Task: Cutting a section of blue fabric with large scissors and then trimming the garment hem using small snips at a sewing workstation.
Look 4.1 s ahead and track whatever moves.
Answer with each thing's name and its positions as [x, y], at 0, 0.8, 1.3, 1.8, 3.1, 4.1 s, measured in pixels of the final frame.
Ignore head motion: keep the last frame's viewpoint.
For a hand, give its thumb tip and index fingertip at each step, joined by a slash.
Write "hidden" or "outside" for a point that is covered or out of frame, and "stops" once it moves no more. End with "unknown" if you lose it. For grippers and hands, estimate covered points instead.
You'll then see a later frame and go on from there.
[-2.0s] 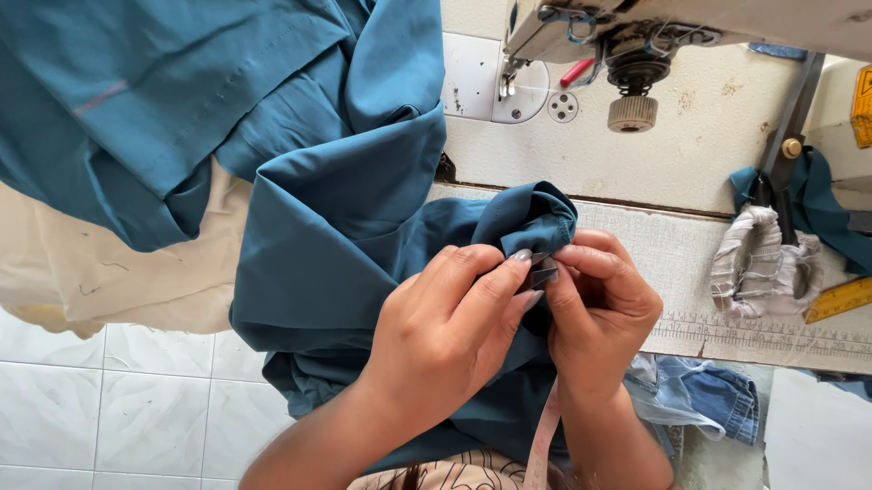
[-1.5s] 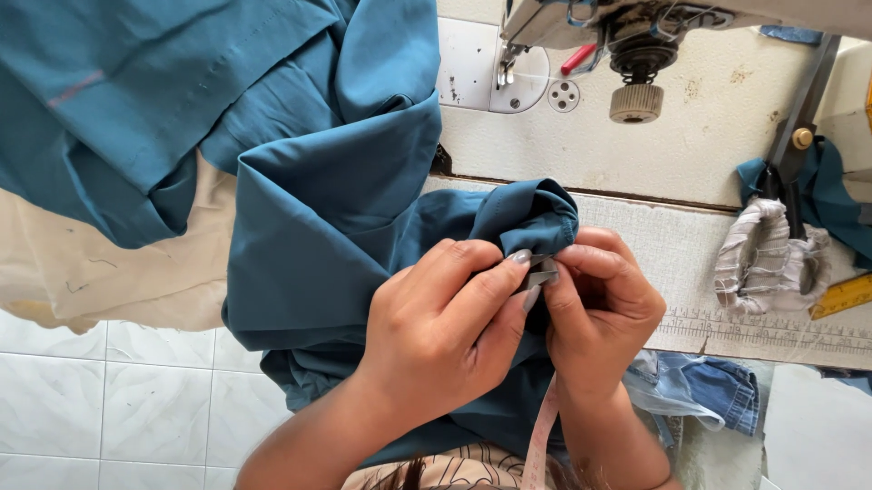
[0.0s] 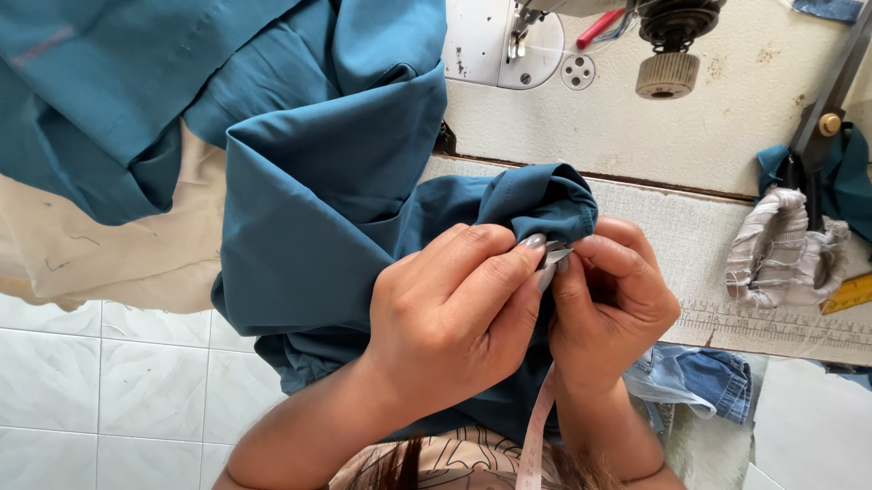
small black thread snips: [549, 255] [495, 254] [523, 263] [512, 239] [528, 287] [524, 264]
left hand: [531, 252]/[536, 253] [553, 252]/[529, 224] [514, 247]/[536, 244] [509, 229]/[512, 227] [516, 297]/[514, 266] [515, 269]/[509, 265]
right hand: [563, 245]/[569, 246] [556, 254]/[562, 251] [565, 258]/[557, 249] [547, 253]/[541, 258] [556, 263]/[547, 259] [551, 257]/[542, 264]

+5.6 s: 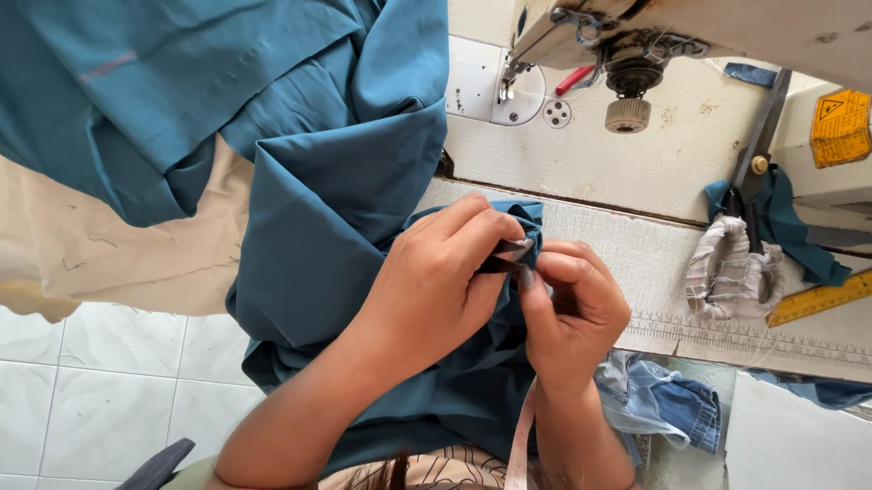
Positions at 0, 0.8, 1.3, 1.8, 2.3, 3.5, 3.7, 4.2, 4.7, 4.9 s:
teal blue garment: [357, 225] [358, 227] [357, 230] [356, 231] [352, 233] [354, 226] [322, 225] [320, 213] [348, 222] [351, 220]
small black thread snips: [500, 257] [534, 278] [536, 271] [556, 299] hidden [442, 247] [410, 207] [455, 142] [431, 276] [457, 280]
left hand: [491, 254]/[510, 247] [523, 294]/[523, 264] [523, 282]/[524, 260] [559, 328]/[558, 303] [714, 488]/[696, 428] [484, 234]/[488, 240] [467, 185]/[474, 206] [476, 167]/[470, 116] [472, 291]/[450, 272] [501, 307]/[475, 252]
right hand: [530, 263]/[529, 269] [549, 272]/[547, 272] [539, 271]/[538, 274] [541, 280]/[534, 278] [543, 264]/[544, 262] [594, 290]/[618, 264] [568, 288]/[597, 266] [540, 299]/[558, 230] [537, 289]/[551, 253] [536, 300]/[555, 277]

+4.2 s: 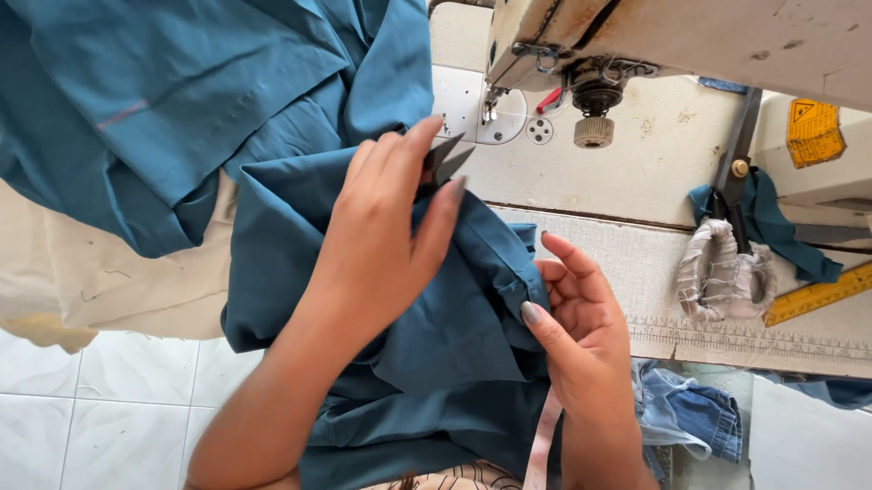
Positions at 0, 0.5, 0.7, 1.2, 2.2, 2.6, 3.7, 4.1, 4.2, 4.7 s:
teal blue garment: [316, 238] [342, 245] [345, 243] [343, 241] [340, 245] [342, 251] [344, 252] stops
small black thread snips: [436, 166] [421, 293] [447, 295] [446, 284] [459, 431] [459, 420] [472, 376] [470, 352] [488, 362] [530, 396]
left hand: [456, 188]/[449, 141] [461, 305]/[440, 288] [491, 320]/[463, 268] [488, 300]/[461, 255] [475, 350]/[457, 364] [482, 358]/[500, 359] [486, 336]/[490, 324] [479, 327]/[486, 314] [471, 325]/[495, 313] [511, 361]/[524, 365]
right hand: [530, 310]/[545, 242] [527, 300]/[538, 265] [526, 311]/[542, 288] [528, 327]/[554, 305] [545, 351]/[513, 325] [542, 355]/[531, 321] [545, 342]/[542, 307] [551, 327]/[542, 300] [552, 329]/[543, 302] [535, 321]/[531, 351]

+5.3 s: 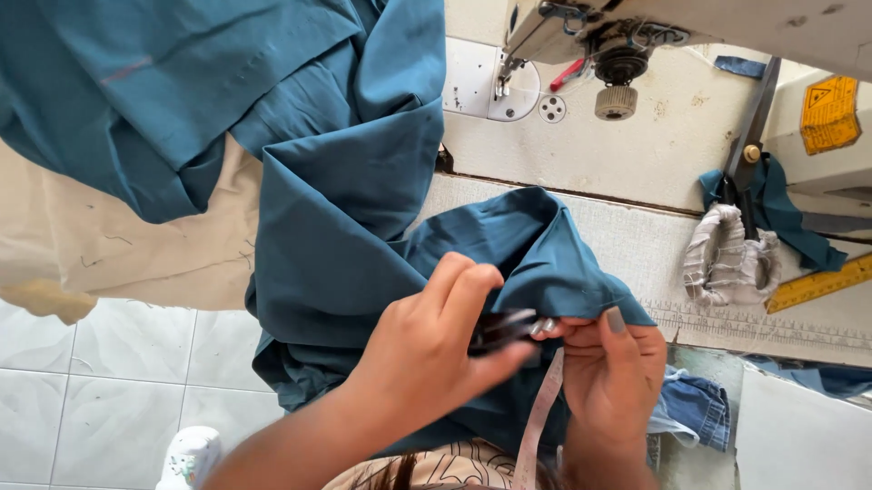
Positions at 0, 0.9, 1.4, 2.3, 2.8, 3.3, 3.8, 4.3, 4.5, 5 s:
teal blue garment: [354, 231] [326, 219] [352, 226] [348, 221] [349, 224] stops
small black thread snips: [496, 329] [510, 162] [466, 292] [493, 306] [480, 306] [468, 285] [460, 289] [458, 303] [460, 297] [515, 337]
left hand: [515, 334]/[492, 286] [495, 163]/[490, 160] [512, 288]/[484, 308] [519, 295]/[501, 302] [517, 294]/[492, 303] [497, 281]/[478, 281] [502, 278]/[481, 278] [512, 296]/[494, 296] [497, 284]/[497, 287] [480, 332]/[519, 318]
right hand: [609, 315]/[565, 326] [554, 297]/[544, 298] [536, 310]/[540, 301] [579, 281]/[571, 281] [545, 293]/[550, 281] [569, 301]/[584, 301] [532, 302]/[531, 279] [522, 303]/[526, 294] [530, 305]/[529, 292] [537, 291]/[526, 287]

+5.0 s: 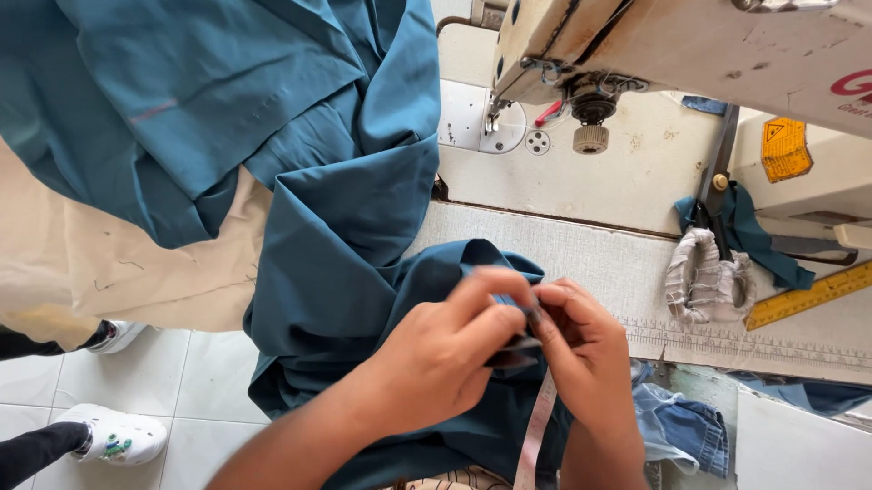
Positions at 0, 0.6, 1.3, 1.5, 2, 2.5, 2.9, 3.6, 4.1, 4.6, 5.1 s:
small black thread snips: [510, 351] [462, 277] [491, 370] [488, 435] [468, 319] [461, 311] [464, 299] [471, 329] [449, 314] [481, 336] [506, 354]
left hand: [476, 348]/[513, 333] [512, 325]/[476, 267] [476, 354]/[499, 318] [492, 383]/[497, 384] [509, 319]/[486, 328] [505, 299]/[488, 302] [505, 278]/[481, 286] [521, 311]/[522, 307] [502, 307]/[500, 314] [390, 297]/[398, 300] [499, 367]/[496, 339]
right hand: [529, 309]/[519, 305] [580, 302]/[563, 310] [562, 378]/[531, 375] [565, 344]/[533, 334] [529, 354]/[530, 329] [559, 333]/[526, 303] [541, 327]/[558, 282] [550, 327]/[587, 296] [545, 294]/[556, 287] [601, 274]/[615, 278] [606, 344]/[612, 332]

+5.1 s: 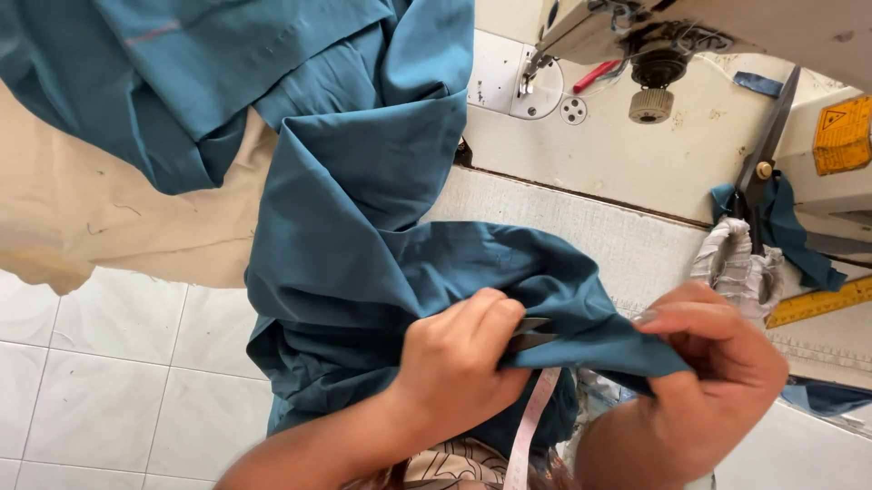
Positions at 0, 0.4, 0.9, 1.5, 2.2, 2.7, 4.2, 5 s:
teal blue garment: [371, 215] [385, 263] [377, 202] [380, 205] [377, 200] [375, 203] [375, 207] [366, 189]
small black thread snips: [523, 333] [352, 216] [464, 305] [477, 284] [464, 294] [430, 258] [498, 283] [542, 267]
left hand: [514, 347]/[514, 317] [398, 223]/[407, 218] [520, 286]/[514, 240] [524, 285]/[513, 229] [487, 294]/[487, 253] [459, 258]/[453, 215] [520, 276]/[517, 279] [563, 307]/[608, 216]
right hand: [634, 332]/[644, 320] [578, 326]/[581, 319] [559, 302]/[555, 285] [537, 314]/[561, 309] [555, 285]/[552, 298] [548, 314]/[583, 290] [564, 311]/[612, 261] [581, 314]/[577, 285]

